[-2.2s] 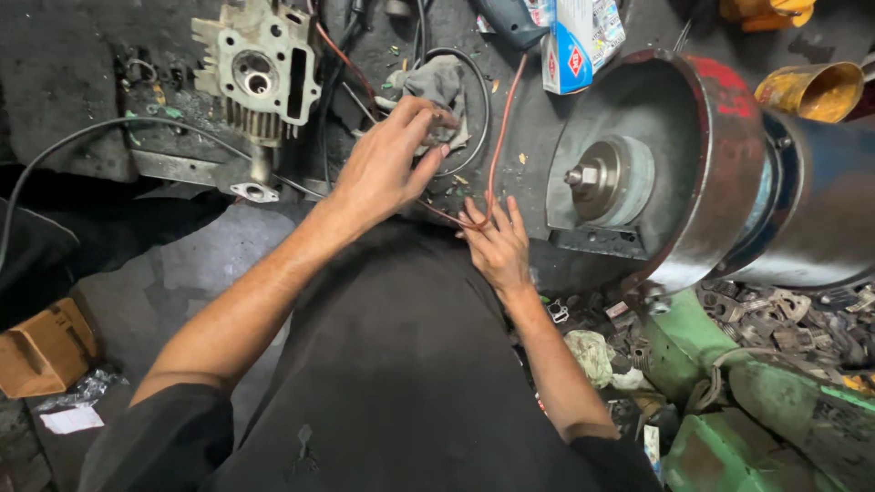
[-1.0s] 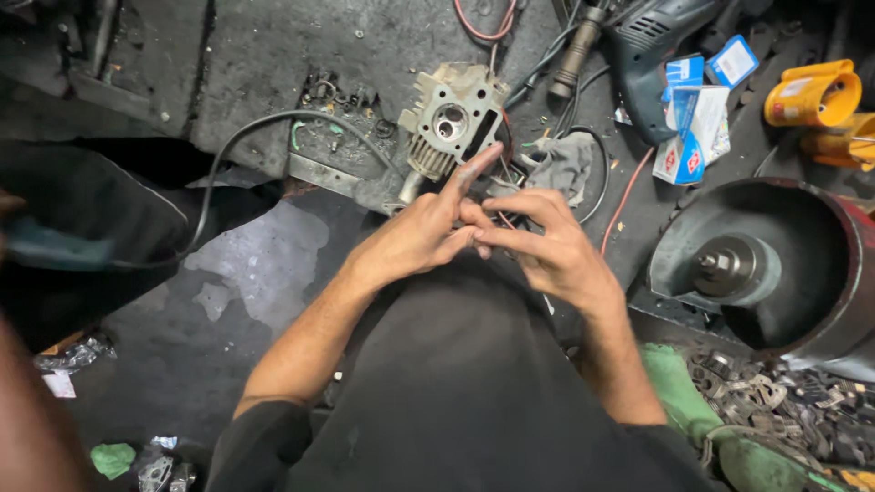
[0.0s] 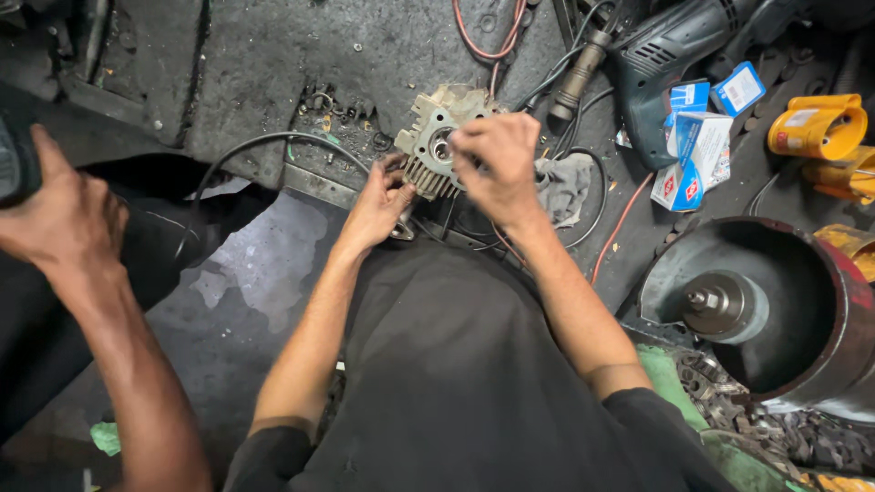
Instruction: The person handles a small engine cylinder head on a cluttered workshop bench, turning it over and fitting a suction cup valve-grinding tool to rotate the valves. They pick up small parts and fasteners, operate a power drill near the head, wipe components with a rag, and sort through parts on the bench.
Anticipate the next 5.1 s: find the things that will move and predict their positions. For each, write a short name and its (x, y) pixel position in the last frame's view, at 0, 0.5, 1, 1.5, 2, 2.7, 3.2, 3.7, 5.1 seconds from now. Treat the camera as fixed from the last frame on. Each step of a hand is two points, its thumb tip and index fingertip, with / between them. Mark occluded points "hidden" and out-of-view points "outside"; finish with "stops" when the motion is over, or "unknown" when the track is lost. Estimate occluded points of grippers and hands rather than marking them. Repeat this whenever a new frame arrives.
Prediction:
small engine cylinder head with intake pipe: (443, 139) (451, 139) (449, 135) (450, 101) (423, 51) (396, 7) (390, 23) stops
small engine valve: (446, 145) (456, 133) (449, 125) hidden hidden hidden hidden hidden hidden
left hand: (413, 186)/(402, 156) (414, 183)/(402, 153) (431, 181)/(396, 122) (429, 133)/(411, 102) (388, 78)/(380, 70) (386, 83)/(340, 47) (481, 154)/(480, 125) (483, 177)/(489, 147) (307, 111)/(298, 108)
right hand: (461, 148)/(466, 138) (514, 162)/(524, 141) (567, 153)/(574, 142) (529, 176)/(535, 160) (550, 159)/(559, 139) (602, 66)/(691, 30) (629, 51)/(731, 18) (632, 51)/(732, 18) (651, 92)/(740, 67)

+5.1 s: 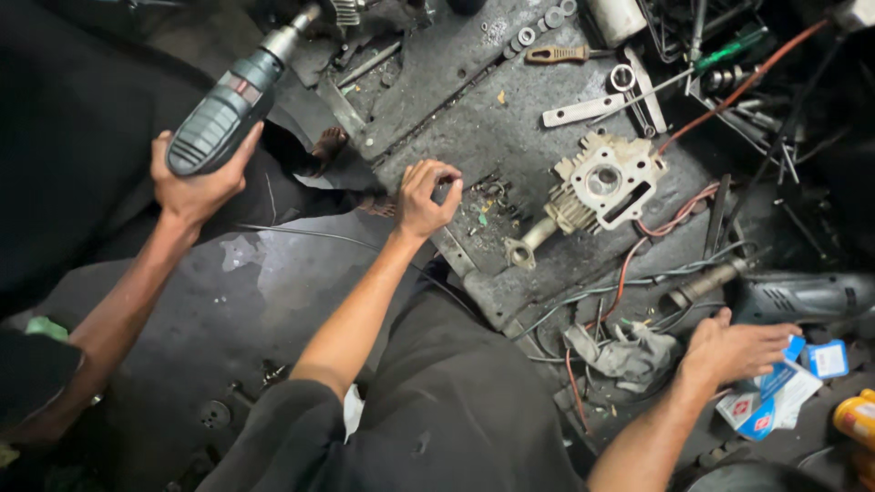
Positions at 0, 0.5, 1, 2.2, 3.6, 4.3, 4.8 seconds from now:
left hand: (459, 183)/(455, 178) (460, 220)/(457, 220) (465, 236)/(462, 234) (467, 164)/(463, 160) (452, 175)/(452, 168) (450, 184)/(450, 178) (469, 189)/(467, 183)

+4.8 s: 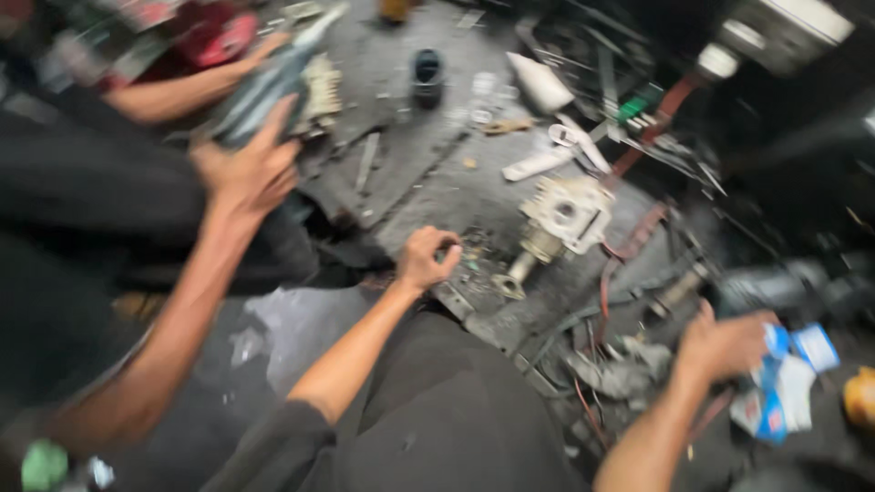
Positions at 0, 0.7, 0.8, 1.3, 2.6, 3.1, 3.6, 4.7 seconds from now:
small engine cylinder head with intake pipe: (565, 216) (565, 216) (565, 216) (565, 216) (565, 216) (556, 213) (459, 293) (544, 287)
left hand: (458, 247)/(455, 242) (458, 244)/(456, 240) (457, 244)/(456, 239) (456, 150)/(417, 122) (544, 162)/(546, 153) (523, 234)/(504, 217) (423, 302)/(433, 283) (507, 295)/(508, 261)

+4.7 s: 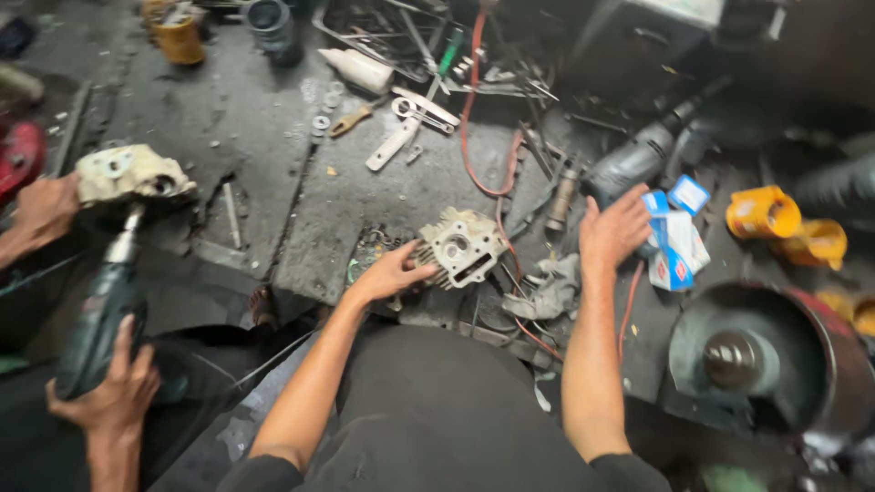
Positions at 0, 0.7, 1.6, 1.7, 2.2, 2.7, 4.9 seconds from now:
small engine cylinder head with intake pipe: (459, 249) (370, 276) (386, 273) stops
gray rag: (547, 291) (547, 291) (470, 262) (459, 270) (390, 213) (484, 282) (338, 286)
left hand: (434, 271)/(425, 238) (332, 292)/(330, 269) (459, 252)/(479, 252) (442, 250)/(460, 254) (358, 156)/(360, 140) (467, 291)/(484, 256) (334, 252)/(336, 238)
right hand: (587, 192)/(655, 175) (592, 230)/(625, 203) (464, 294)/(480, 271) (448, 292)/(464, 281) (439, 293)/(447, 268) (488, 329)/(512, 281) (762, 322)/(794, 317)

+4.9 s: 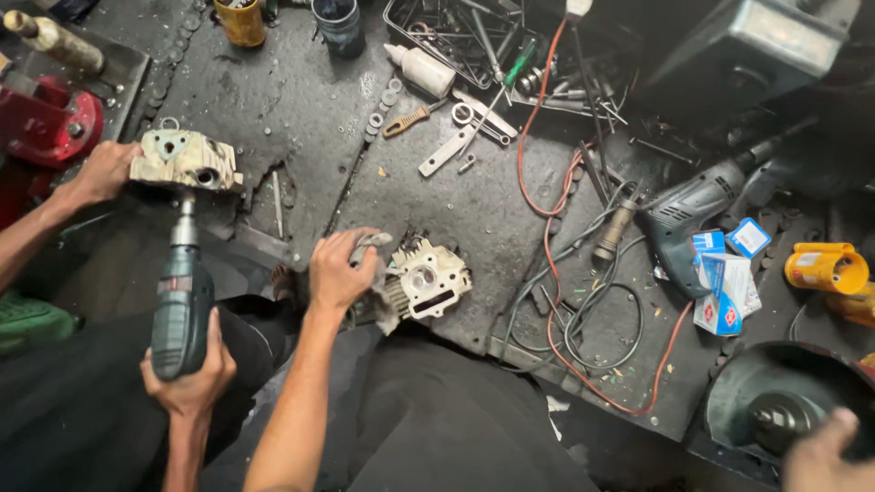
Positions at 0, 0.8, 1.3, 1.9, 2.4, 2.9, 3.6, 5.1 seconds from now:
gray rag: (372, 284) (373, 332) (377, 351) (383, 322) (380, 304) (387, 211) (451, 28) (451, 28)
thin steel valve stem: hidden hidden hidden (532, 84) hidden hidden (543, 294) (525, 292)
left hand: (372, 249)/(375, 235) (355, 299)/(360, 282) (359, 316)/(363, 297) (367, 293)/(370, 275) (365, 268)/(367, 254) (392, 163)/(378, 157) (484, 201)/(489, 183) (516, 309)/(516, 296)
right hand: (806, 377)/(842, 377) (497, 117)/(503, 109) (509, 124)/(517, 109) (545, 92)/(553, 95) (592, 237)/(562, 237) (503, 327)/(507, 325) (550, 330)/(552, 315) (540, 291)/(540, 275)

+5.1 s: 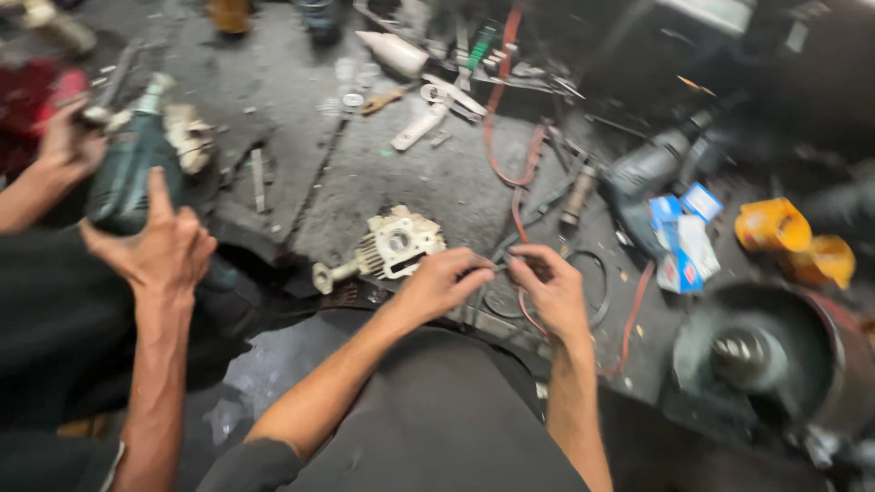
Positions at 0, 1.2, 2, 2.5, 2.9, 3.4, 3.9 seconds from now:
small engine cylinder head with intake pipe: (401, 243) (401, 243) (409, 234) (404, 235) (413, 218) (456, 168) (477, 157)
thin steel valve stem: (499, 265) (502, 278) (532, 276) (530, 277) (533, 278) (533, 274) (538, 270)
left hand: (490, 277)/(490, 267) (494, 294)/(494, 281) (440, 264)/(391, 195) (419, 269)/(371, 203) (394, 223)/(394, 204) (434, 187)/(447, 162) (474, 167)/(449, 132)
right hand: (514, 266)/(514, 252) (512, 270)/(503, 264) (557, 258)/(539, 260) (549, 265)/(534, 267) stops

